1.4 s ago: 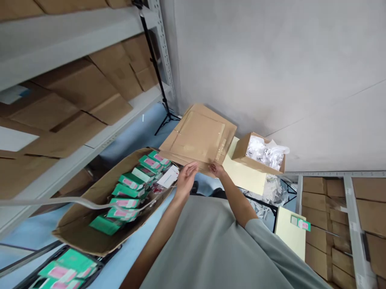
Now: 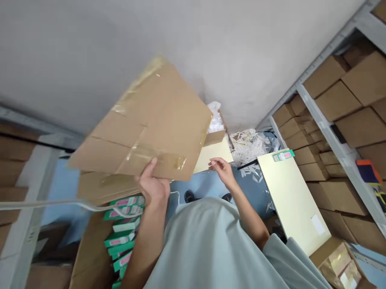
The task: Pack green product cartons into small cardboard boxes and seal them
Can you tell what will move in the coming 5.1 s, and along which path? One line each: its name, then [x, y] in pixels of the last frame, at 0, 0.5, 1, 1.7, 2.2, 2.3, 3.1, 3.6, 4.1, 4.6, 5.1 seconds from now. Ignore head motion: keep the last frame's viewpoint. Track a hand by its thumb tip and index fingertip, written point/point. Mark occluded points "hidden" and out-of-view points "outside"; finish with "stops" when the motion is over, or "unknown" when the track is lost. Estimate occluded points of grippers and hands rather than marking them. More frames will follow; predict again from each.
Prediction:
small brown cardboard box: [148, 126] [268, 165] [297, 188] [303, 187] [301, 185] [302, 186] [308, 190] [308, 191] [305, 191] [305, 191] [308, 187]
left hand: [154, 159]/[147, 156] [272, 164]/[268, 160] unknown
right hand: [210, 162]/[210, 162] [309, 189]/[310, 186] [316, 218]/[316, 220] [317, 210]/[310, 211] [320, 211]/[316, 209] [322, 211]/[318, 209] [326, 205]/[316, 205] [326, 206]/[324, 206] [316, 205]/[315, 206] [316, 206]/[316, 205] [317, 199]/[318, 199]

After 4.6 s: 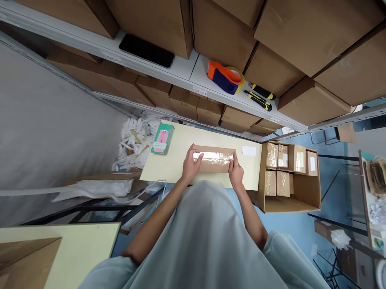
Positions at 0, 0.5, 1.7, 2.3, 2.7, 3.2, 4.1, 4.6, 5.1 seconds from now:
small brown cardboard box: [213, 159] [212, 150] [204, 159] [212, 158] stops
orange and blue tape dispenser: [226, 77] [226, 77] [226, 77] [226, 77] [226, 77] [219, 75] [211, 151] [203, 162] [206, 163]
left hand: [202, 154]/[199, 154] [200, 144]/[197, 143] [192, 154]/[190, 154] [204, 154]/[202, 152] [208, 120]/[210, 120] [211, 93]/[216, 94] [197, 168]/[200, 162] [189, 158]/[189, 152] [191, 158]/[193, 159]
right hand: [231, 160]/[234, 153] [228, 151]/[231, 145] [221, 160]/[224, 152] [230, 161]/[232, 153] [229, 124]/[227, 117] [224, 87]/[227, 77] [202, 163]/[202, 157] [202, 175]/[205, 168] [209, 176]/[213, 171]

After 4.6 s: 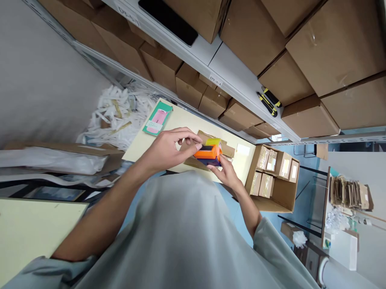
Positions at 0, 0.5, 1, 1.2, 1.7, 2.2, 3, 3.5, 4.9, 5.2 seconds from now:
orange and blue tape dispenser: [209, 153] [210, 155] [207, 162] [210, 166] [224, 155] [220, 153] [220, 154] [232, 162] [244, 168] [239, 163]
left hand: [199, 145]/[197, 140] [202, 146]/[201, 148] [197, 151]/[194, 153] [197, 154]/[194, 156] [188, 145]/[184, 147] [187, 144]/[186, 144] [197, 146]/[195, 146] [200, 148]/[198, 148] unknown
right hand: [206, 165]/[206, 159] [209, 167]/[213, 164] [206, 169]/[210, 168] [210, 172]/[216, 174] [222, 159]/[230, 162] [215, 156]/[226, 159] [215, 157]/[225, 160] [227, 167]/[234, 166] [239, 170]/[240, 170] [237, 164]/[240, 166]

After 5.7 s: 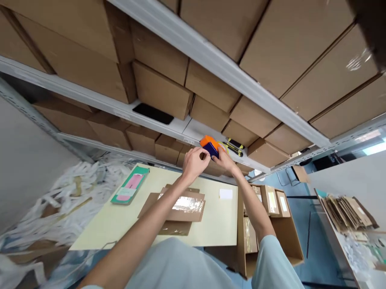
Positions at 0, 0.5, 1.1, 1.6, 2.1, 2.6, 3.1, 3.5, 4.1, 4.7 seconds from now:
orange and blue tape dispenser: [210, 147] [204, 134] [208, 136] stops
left hand: [206, 156]/[208, 156] [188, 154]/[192, 154] [158, 212]/[153, 204] [170, 204]/[163, 203] [163, 204]/[166, 196] [156, 225]/[161, 217] [162, 198]/[164, 199] [162, 209]/[158, 210] [173, 219]/[164, 201] [171, 233]/[166, 200]
right hand: [212, 157]/[213, 152] [209, 140]/[211, 134] [202, 211]/[209, 204] [197, 205]/[206, 200] [206, 204]/[208, 201] [201, 218]/[204, 216] [211, 201]/[210, 200] [207, 214]/[205, 212] [206, 214]/[210, 207] [203, 208]/[208, 193]

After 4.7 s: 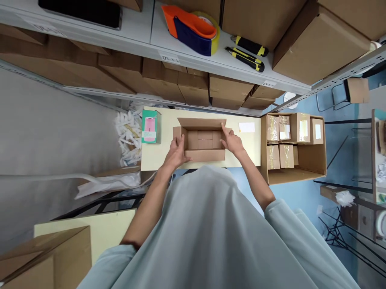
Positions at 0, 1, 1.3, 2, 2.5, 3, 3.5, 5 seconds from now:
small brown cardboard box: [203, 140] [204, 137] [206, 137] [199, 139] [158, 170] [89, 273] outside outside
left hand: [196, 159]/[182, 135] [182, 145]/[180, 138] [175, 144]/[176, 143] [168, 156]/[170, 155] [129, 212]/[134, 210] outside outside outside
right hand: [219, 141]/[222, 126] [228, 137]/[231, 129] [230, 141]/[237, 139] [226, 141]/[231, 144] [186, 155]/[193, 153] [92, 250]/[109, 233] outside/[75, 270] outside

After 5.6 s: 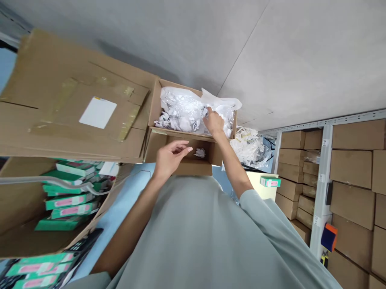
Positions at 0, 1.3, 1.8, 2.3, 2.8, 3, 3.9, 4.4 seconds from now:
small brown cardboard box: [188, 153] [188, 153] [188, 153] [188, 153] [188, 153] [188, 156] [234, 184] [261, 217]
crumpled white paper wad: [206, 113] [192, 148] stops
translucent white padding sheet: [210, 98] [212, 98] [220, 103] [204, 158] [186, 156] stops
left hand: [192, 147]/[188, 144] [179, 147]/[182, 137] [178, 147]/[181, 141] [194, 153]/[190, 141] [174, 154]/[180, 150] [163, 153]/[165, 143] [218, 175]/[215, 171] [260, 203]/[258, 199]
right hand: [205, 117]/[208, 110] [213, 97]/[215, 91] [223, 94]/[221, 95] [207, 148]/[207, 146] [200, 156]/[194, 151] [210, 156]/[208, 149] [253, 209]/[250, 211] [272, 247]/[264, 247]

